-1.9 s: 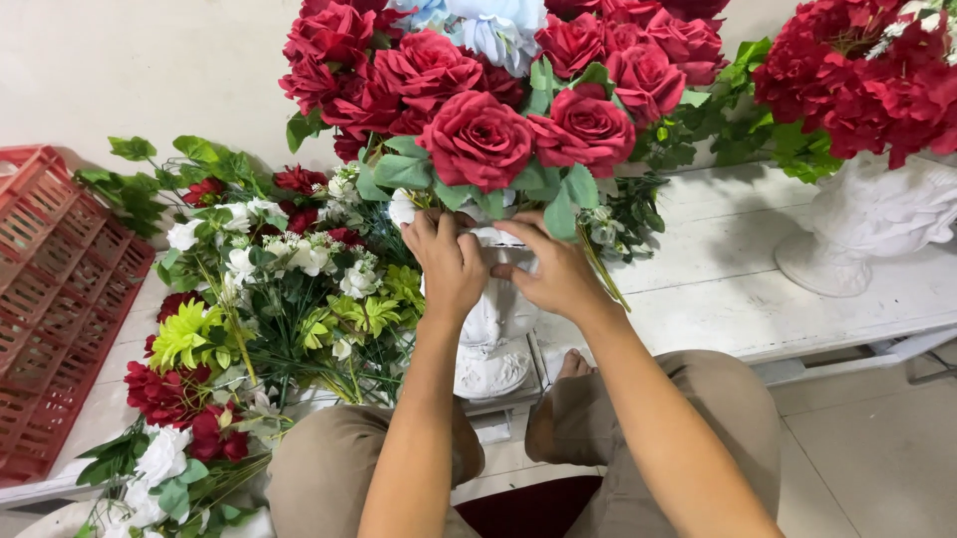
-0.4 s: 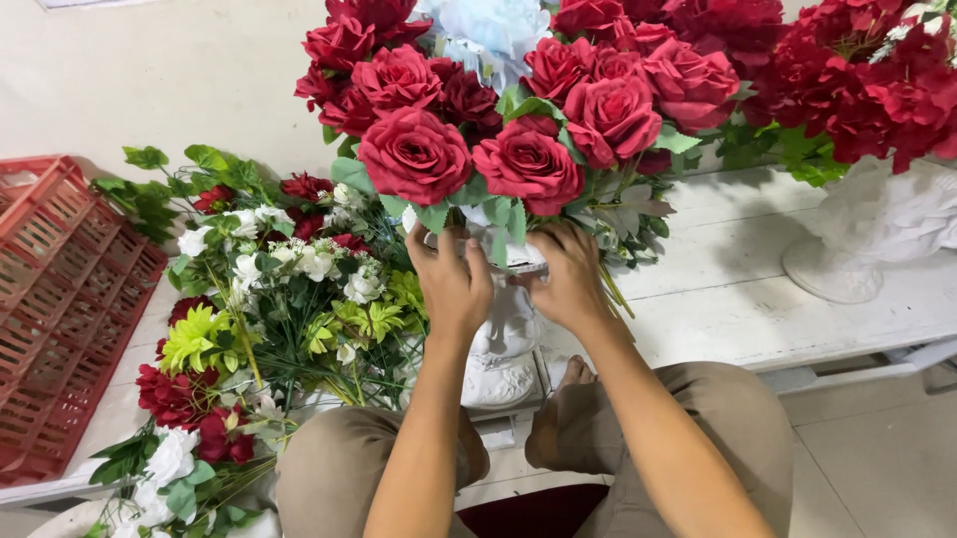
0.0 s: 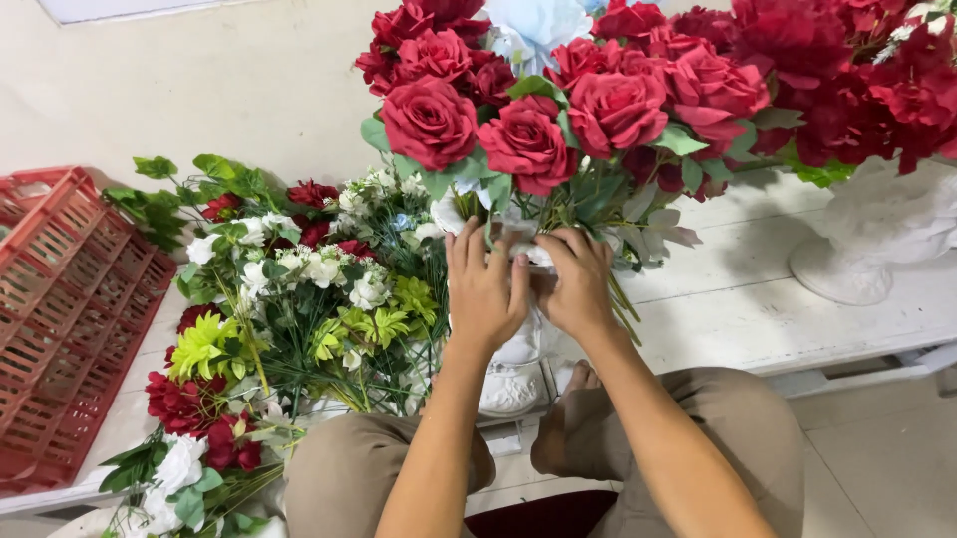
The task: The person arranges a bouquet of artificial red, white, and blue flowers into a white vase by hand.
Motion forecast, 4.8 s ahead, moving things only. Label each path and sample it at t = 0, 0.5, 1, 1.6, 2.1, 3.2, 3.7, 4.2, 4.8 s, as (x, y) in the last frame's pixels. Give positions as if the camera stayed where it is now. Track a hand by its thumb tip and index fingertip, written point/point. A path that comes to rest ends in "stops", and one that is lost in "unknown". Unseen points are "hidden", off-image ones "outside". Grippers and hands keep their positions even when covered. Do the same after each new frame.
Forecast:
red rose with green leaves: (616, 112) (616, 112) (616, 112) (616, 112) (616, 112) (518, 121) (516, 117) (531, 131) (510, 116)
left hand: (521, 256)/(510, 243) (545, 272)/(518, 245) (510, 274)/(501, 253) (517, 280)/(500, 253) (517, 280)/(498, 253) (509, 250)/(504, 235) (505, 247)/(499, 232) stops
right hand: (533, 273)/(534, 242) (538, 271)/(528, 240) (519, 276)/(511, 249) (515, 281)/(505, 248) (572, 209)/(559, 183) (530, 172)/(521, 166) (519, 169)/(514, 165) (518, 161)/(515, 152) (527, 193)/(528, 176)

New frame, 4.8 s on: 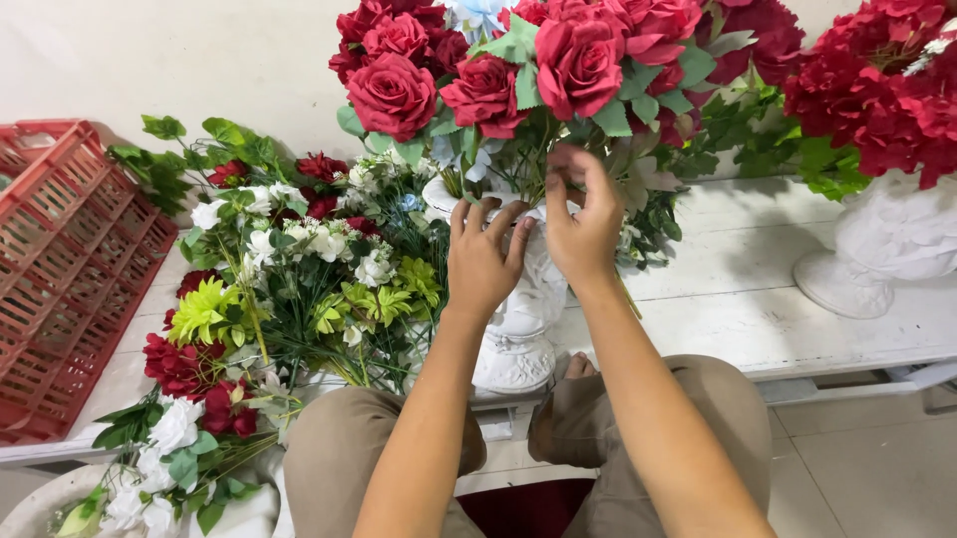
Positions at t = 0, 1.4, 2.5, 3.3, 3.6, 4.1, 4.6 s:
left hand: (528, 221)/(523, 206) (512, 248)/(486, 210) (517, 249)/(498, 212) (521, 257)/(521, 216) (518, 259)/(523, 215) (495, 257)/(514, 221) (494, 240)/(461, 217)
right hand: (554, 171)/(558, 153) (522, 251)/(509, 213) (525, 247)/(543, 208) (552, 233)/(560, 192) (554, 234)/(560, 192) (560, 230)/(562, 193) (571, 225)/(565, 189)

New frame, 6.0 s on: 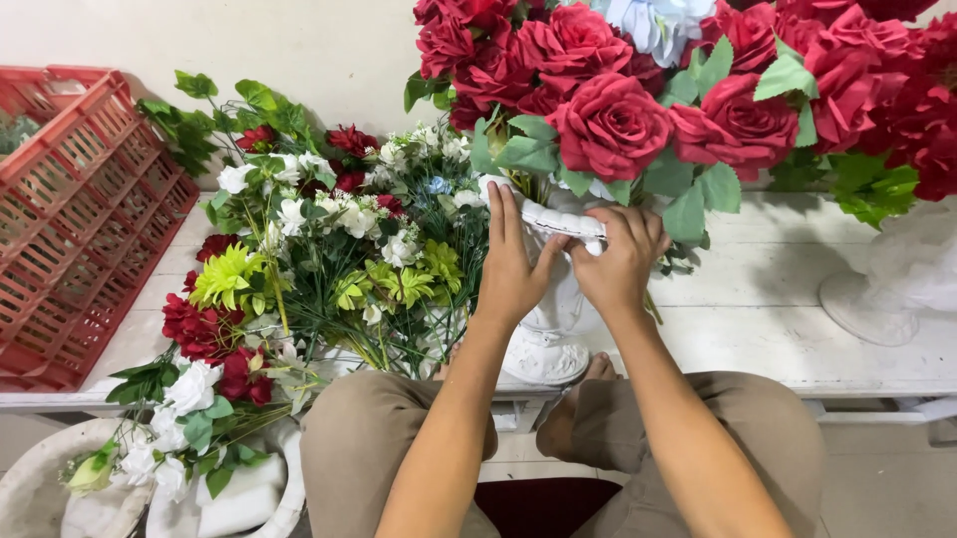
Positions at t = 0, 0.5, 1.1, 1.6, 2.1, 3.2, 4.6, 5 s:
white pedestal vase with red and blue bouquet: (553, 291) (541, 296) (541, 296) (525, 295) (515, 301) (531, 276) stops
red hydrangea stem: (199, 327) (199, 327) (199, 327) (199, 327) (199, 327) (199, 327) (165, 270) (79, 187)
left hand: (566, 236)/(506, 184) (532, 235)/(491, 193) (523, 234)/(498, 190) (518, 232)/(488, 187) (517, 219)/(496, 194) (235, 306)/(212, 293) (230, 337)/(222, 334) (220, 249)/(223, 233)
right hand: (582, 240)/(590, 217) (546, 245)/(563, 214) (549, 241)/(566, 212) (532, 237)/(539, 204) (516, 228)/(516, 208) (307, 295)/(296, 278) (297, 311)/(285, 322) (303, 298)/(293, 305)

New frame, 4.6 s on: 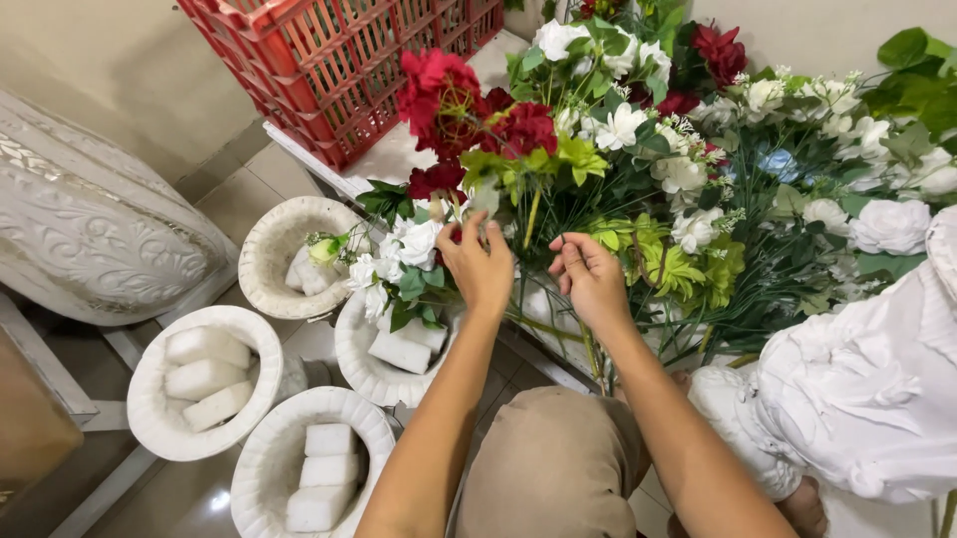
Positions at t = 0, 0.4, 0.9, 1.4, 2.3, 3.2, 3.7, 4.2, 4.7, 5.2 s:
red hydrangea stem: (467, 112) outside outside outside outside hidden hidden hidden hidden hidden
left hand: (494, 227)/(487, 216) (583, 157)/(590, 133) (787, 196)/(794, 175) outside outside outside outside outside outside outside
right hand: (571, 243)/(551, 245) (592, 239)/(575, 238) (710, 278)/(705, 251) outside outside outside outside unknown

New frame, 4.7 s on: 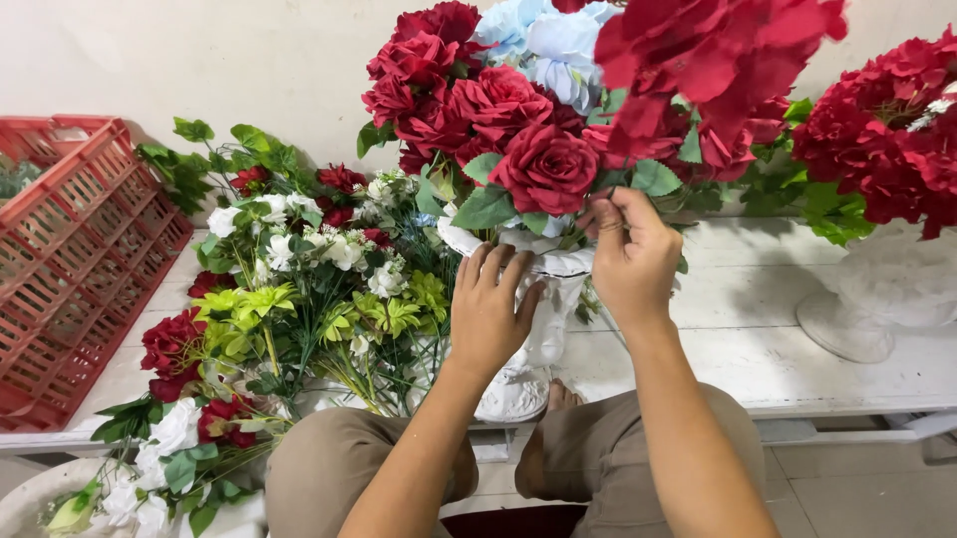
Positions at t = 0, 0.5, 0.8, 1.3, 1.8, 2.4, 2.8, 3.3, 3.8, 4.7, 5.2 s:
red hydrangea stem: (715, 60) (721, 47) (736, 56) (705, 46) (604, 55) (694, 105) (657, 104) (667, 104) (667, 148) (631, 251) (711, 244)
left hand: (540, 285)/(530, 252) (545, 280)/(532, 250) (547, 277)/(533, 248) (557, 286)/(536, 250) (563, 286)/(536, 253) (562, 283)/(536, 256) (561, 283)/(534, 254) (560, 278)/(527, 248) (559, 278)/(523, 251) (556, 285)/(525, 249) (556, 274)/(520, 246)
right hand: (601, 193)/(588, 203) (616, 196)/(602, 205) (613, 198)/(598, 208) (587, 216)/(586, 223) (581, 211)/(577, 228) (558, 226)/(562, 237) (555, 232)/(561, 237) (566, 226)/(575, 218) (599, 221)/(605, 202) (610, 228)/(600, 218) (623, 224)/(599, 223)

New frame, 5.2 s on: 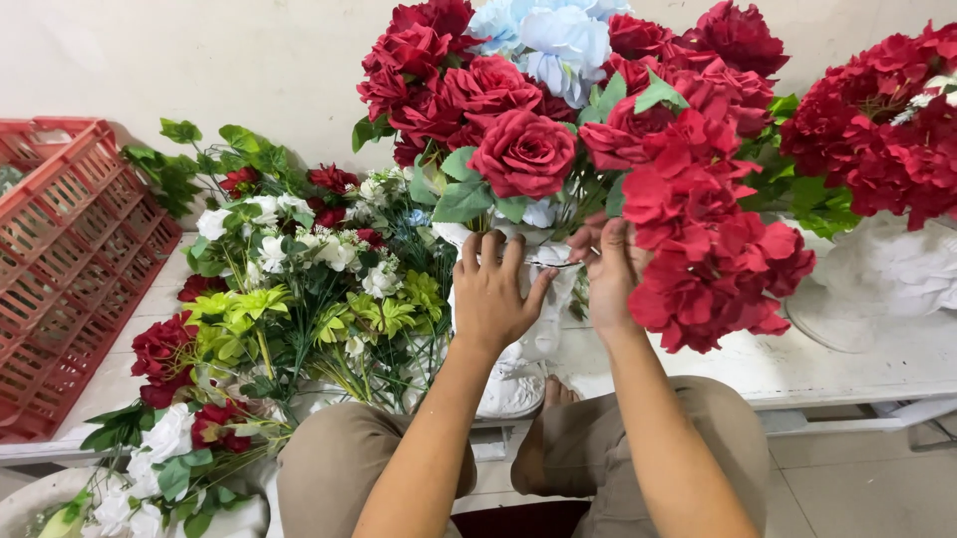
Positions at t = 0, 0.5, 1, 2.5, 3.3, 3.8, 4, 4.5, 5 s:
red hydrangea stem: (706, 239) (722, 186) (692, 249) (672, 234) (674, 221) (660, 154) (645, 149) (644, 159) (636, 166)
left hand: (553, 271)/(517, 244) (551, 269)/(518, 244) (552, 269)/(517, 244) (552, 270)/(519, 245) (552, 271)/(519, 245) (552, 270)/(520, 246) (550, 268)/(518, 243) (553, 270)/(519, 244) (566, 245)/(564, 236)
right hand: (618, 221)/(595, 220) (622, 223)/(591, 230) (627, 236)/(589, 212) (597, 253)/(573, 279) (568, 248)/(571, 251) (598, 227)/(585, 232) (604, 225)/(591, 219) (585, 229)/(576, 233) (568, 235)/(562, 234)

